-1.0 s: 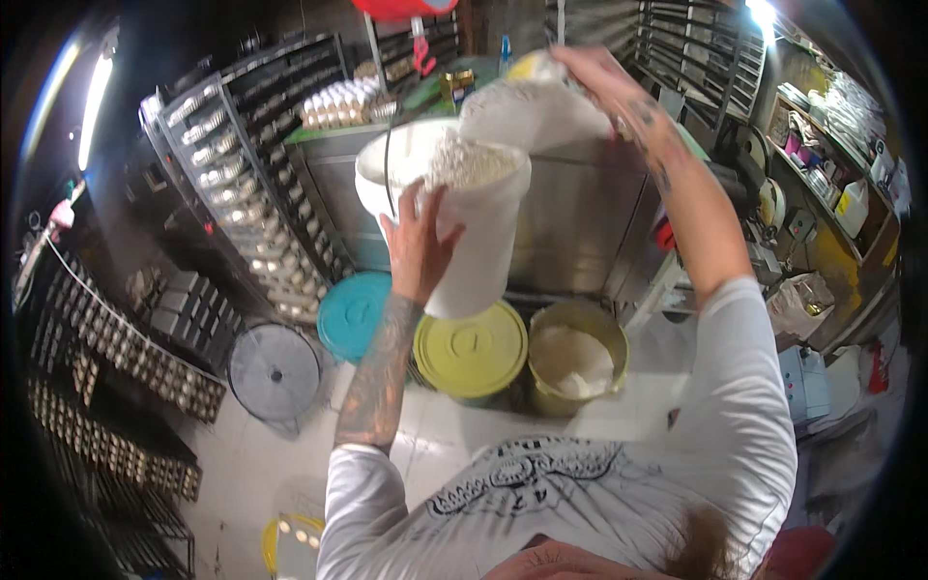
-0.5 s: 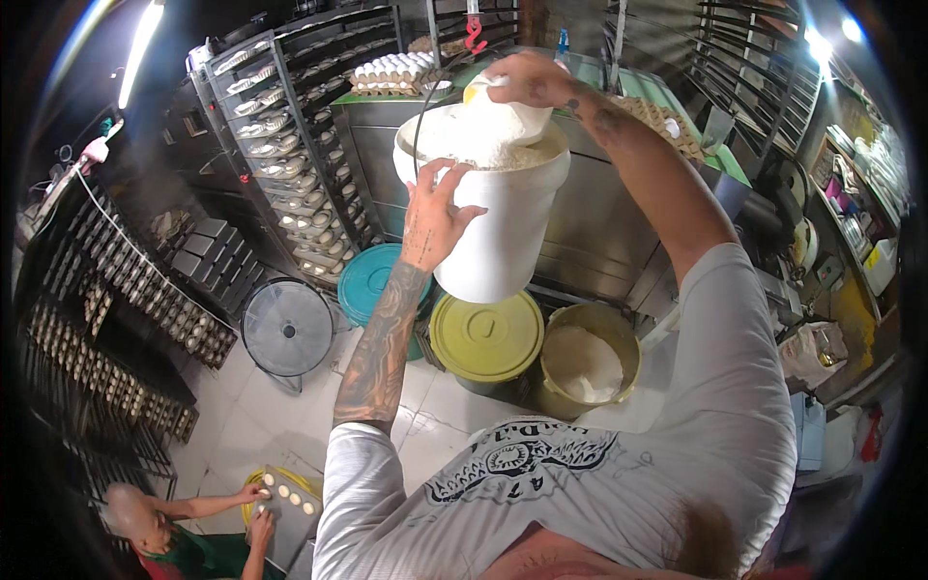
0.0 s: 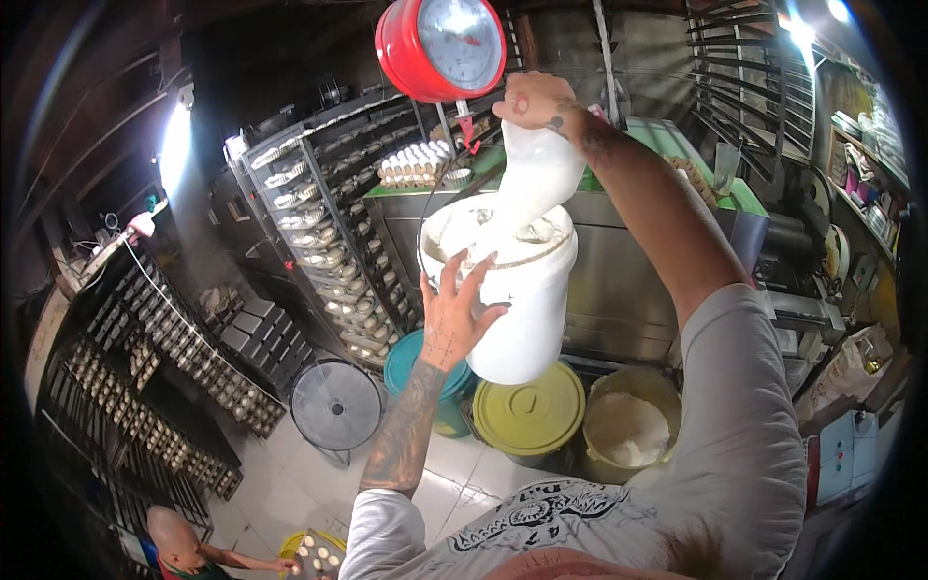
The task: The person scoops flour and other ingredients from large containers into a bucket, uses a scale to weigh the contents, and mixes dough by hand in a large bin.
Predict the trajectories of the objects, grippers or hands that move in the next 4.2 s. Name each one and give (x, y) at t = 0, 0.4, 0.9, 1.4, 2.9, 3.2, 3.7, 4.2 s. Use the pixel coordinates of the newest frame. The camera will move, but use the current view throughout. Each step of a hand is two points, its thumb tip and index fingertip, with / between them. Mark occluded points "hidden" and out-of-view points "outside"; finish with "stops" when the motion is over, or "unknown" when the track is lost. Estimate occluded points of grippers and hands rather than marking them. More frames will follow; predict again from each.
translucent plastic jug scoop: (541, 164) (537, 163) (534, 178) (526, 163) (555, 142) (573, 160) (645, 405) (627, 425)
left hand: (505, 311)/(485, 261) (506, 311)/(492, 264) (501, 306)/(487, 266) (503, 312)/(480, 263) (502, 319)/(479, 273) (495, 320)/(468, 275) (483, 474)/(472, 459) (427, 552)/(414, 545)
right hand: (505, 104)/(515, 101) (496, 103)/(513, 102) (497, 129)/(511, 124) (484, 101)/(499, 95) (544, 68)/(561, 80) (630, 123)/(618, 134) (675, 384)/(673, 385) (566, 453)/(570, 466)

